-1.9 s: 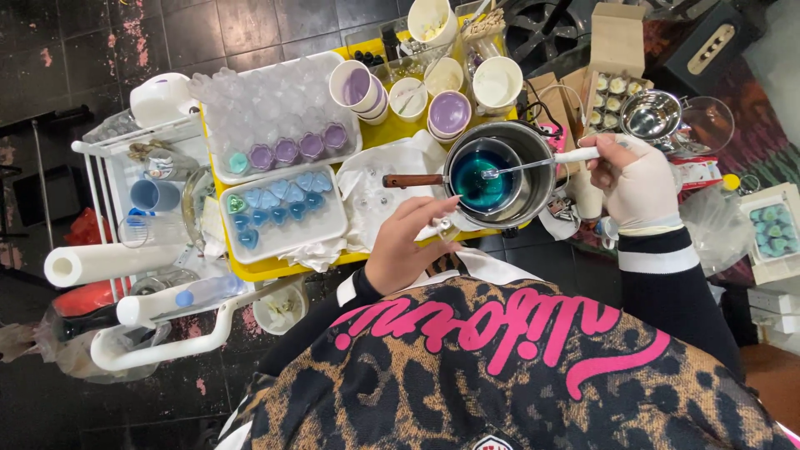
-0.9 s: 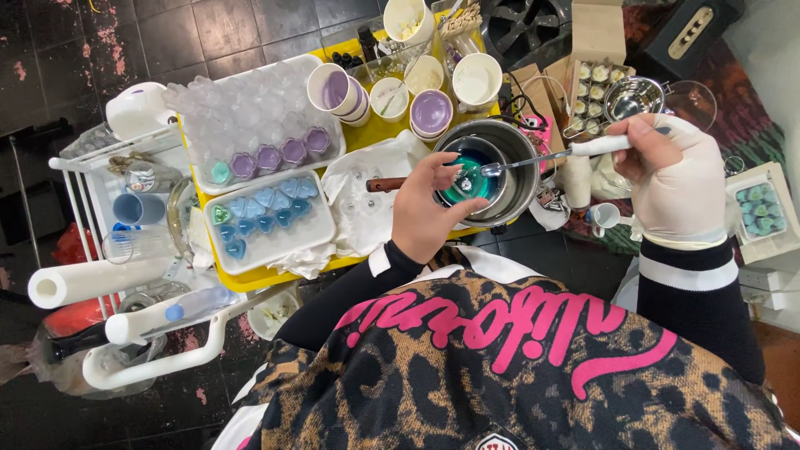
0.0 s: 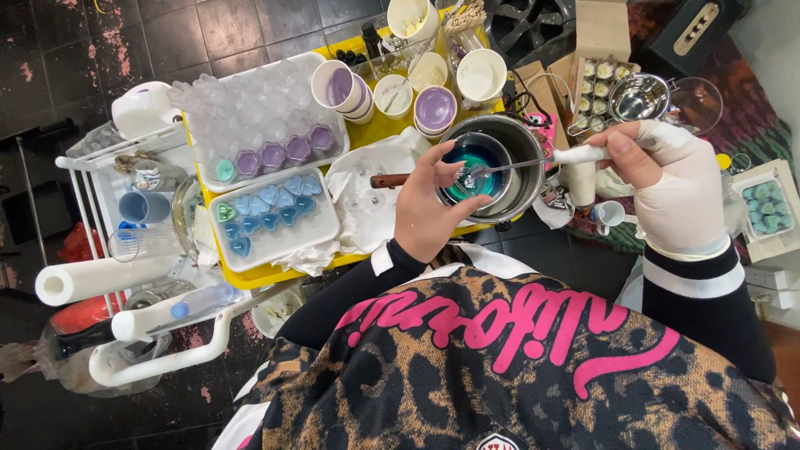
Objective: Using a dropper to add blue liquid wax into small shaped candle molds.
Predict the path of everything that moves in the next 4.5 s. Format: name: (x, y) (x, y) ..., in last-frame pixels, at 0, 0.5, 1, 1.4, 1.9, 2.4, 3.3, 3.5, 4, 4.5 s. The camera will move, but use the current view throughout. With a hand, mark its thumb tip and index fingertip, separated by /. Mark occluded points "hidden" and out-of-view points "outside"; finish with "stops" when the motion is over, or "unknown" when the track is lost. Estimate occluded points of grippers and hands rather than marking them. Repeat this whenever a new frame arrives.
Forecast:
clear heart-shaped mold: (468, 179) (468, 177) (463, 179) (457, 185) (435, 195) (439, 199) (460, 177) stops
long metal spoon with white-wrapped handle: (554, 159) (553, 162) (595, 144) (542, 149) (514, 145) (510, 151) (551, 138) (549, 140) (535, 157) (566, 130)
left hand: (485, 201)/(449, 144) (486, 201)/(451, 143) (474, 201)/(460, 168) (464, 207)/(456, 183) (448, 218)/(423, 177) (446, 219)/(432, 185) (474, 198)/(444, 155) (476, 195)/(444, 150) (474, 194)/(440, 149) (470, 195)/(434, 150)
right hand: (613, 140)/(600, 140) (615, 152)/(607, 154) (672, 120)/(659, 129) (579, 135)/(568, 137) (543, 123)/(534, 126) (544, 121)/(531, 131) (612, 105)/(598, 111) (606, 111)/(590, 116) (580, 156)/(579, 159) (630, 103)/(615, 109)

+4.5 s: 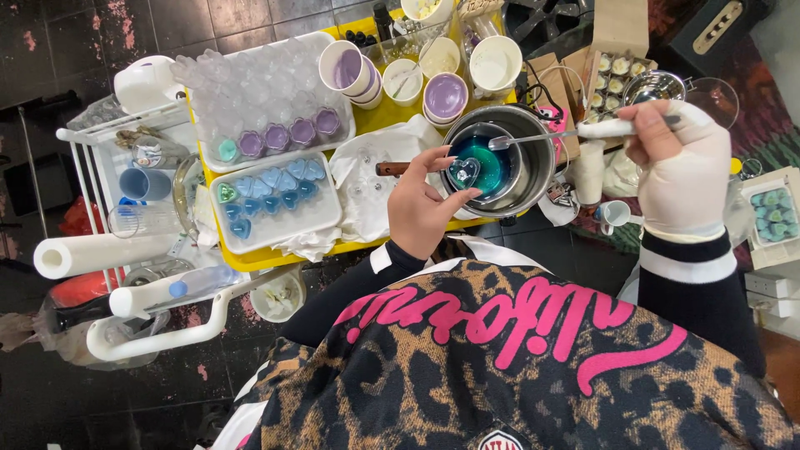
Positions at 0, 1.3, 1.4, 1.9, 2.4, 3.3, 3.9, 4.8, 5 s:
long metal spoon with white-wrapped handle: (579, 132) (565, 127) (562, 130) (549, 141) (539, 159) (529, 139) (518, 139) (561, 132) (555, 143)
left hand: (476, 194)/(443, 146) (477, 199)/(447, 151) (478, 198)/(449, 148) (476, 194)/(446, 145) (476, 194)/(445, 146) (465, 197)/(454, 170) (463, 198)/(431, 153) (472, 199)/(443, 153) (475, 198)/(445, 150)
right hand: (647, 109)/(631, 114) (626, 100)/(608, 106) (625, 100)/(607, 108) (607, 112)/(590, 117) (587, 156)/(583, 157) (564, 119)/(551, 123) (549, 113)/(537, 120) (623, 105)/(605, 114) (618, 113)/(601, 121)

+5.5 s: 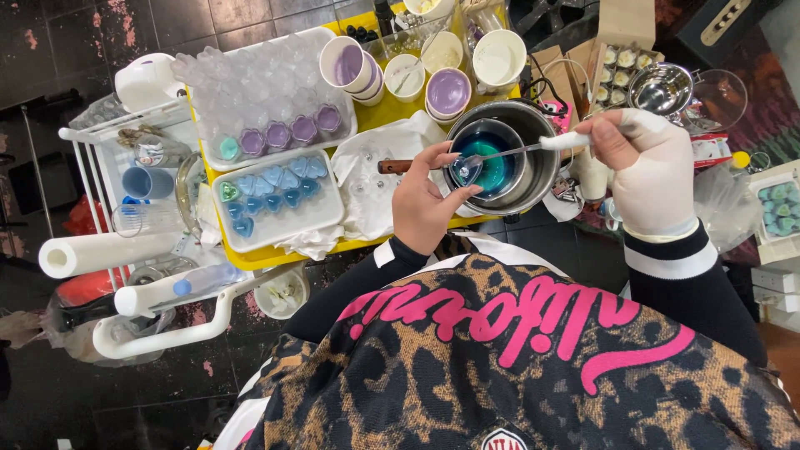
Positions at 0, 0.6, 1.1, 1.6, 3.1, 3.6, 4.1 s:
long metal spoon with white-wrapped handle: (542, 145) (569, 131) (535, 130) (524, 142) (547, 146) (536, 155) (562, 126)
left hand: (476, 192)/(444, 143) (473, 193)/(437, 143) (474, 199)/(442, 151) (467, 201)/(434, 150) (473, 196)/(438, 142) (470, 194)/(432, 142) (464, 195)/(424, 143)
right hand: (595, 123)/(581, 129) (639, 106)/(625, 112) (568, 114)/(560, 115) (557, 113)/(545, 123) (606, 118)/(591, 125) (588, 141)/(581, 142) (616, 100)/(603, 107)

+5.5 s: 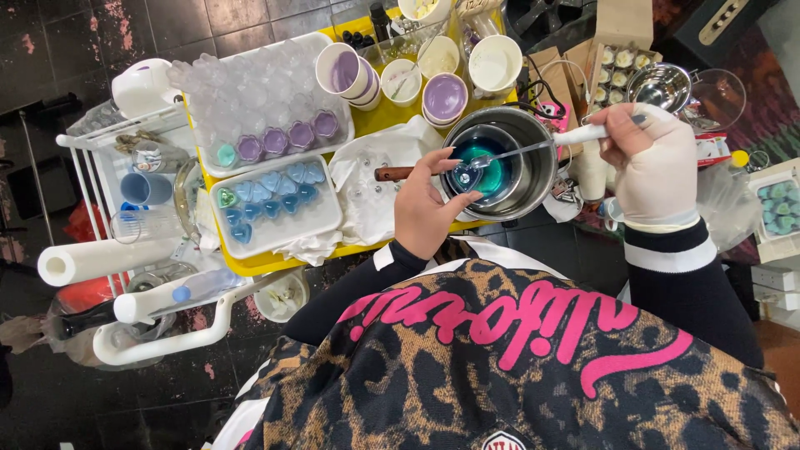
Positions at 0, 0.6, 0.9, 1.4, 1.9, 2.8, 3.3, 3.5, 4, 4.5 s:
clear heart-shaped mold: (465, 176) (476, 172) (488, 169) (476, 174) (453, 169) (434, 165) (455, 162) stops
long metal spoon with white-wrapped handle: (555, 141) (551, 154) (594, 129) (528, 131) (512, 132) (523, 117) (532, 131) (530, 137) (529, 158) (546, 125)
left hand: (477, 198)/(447, 150) (488, 194)/(456, 145) (499, 191)/(465, 145) (490, 193)/(447, 153) (467, 186)/(420, 149) (443, 187)/(405, 140) (463, 184)/(428, 133) (465, 183)/(431, 132) (466, 182)/(434, 131) (463, 182)/(428, 132)
right hand: (616, 110)/(600, 119) (601, 148)/(598, 150) (659, 108)/(646, 114) (554, 118)/(548, 120) (540, 99)/(531, 108) (581, 81)/(564, 94) (592, 101)/(571, 109) (587, 111)/(567, 121) (565, 168)/(567, 169) (591, 107)/(586, 112)

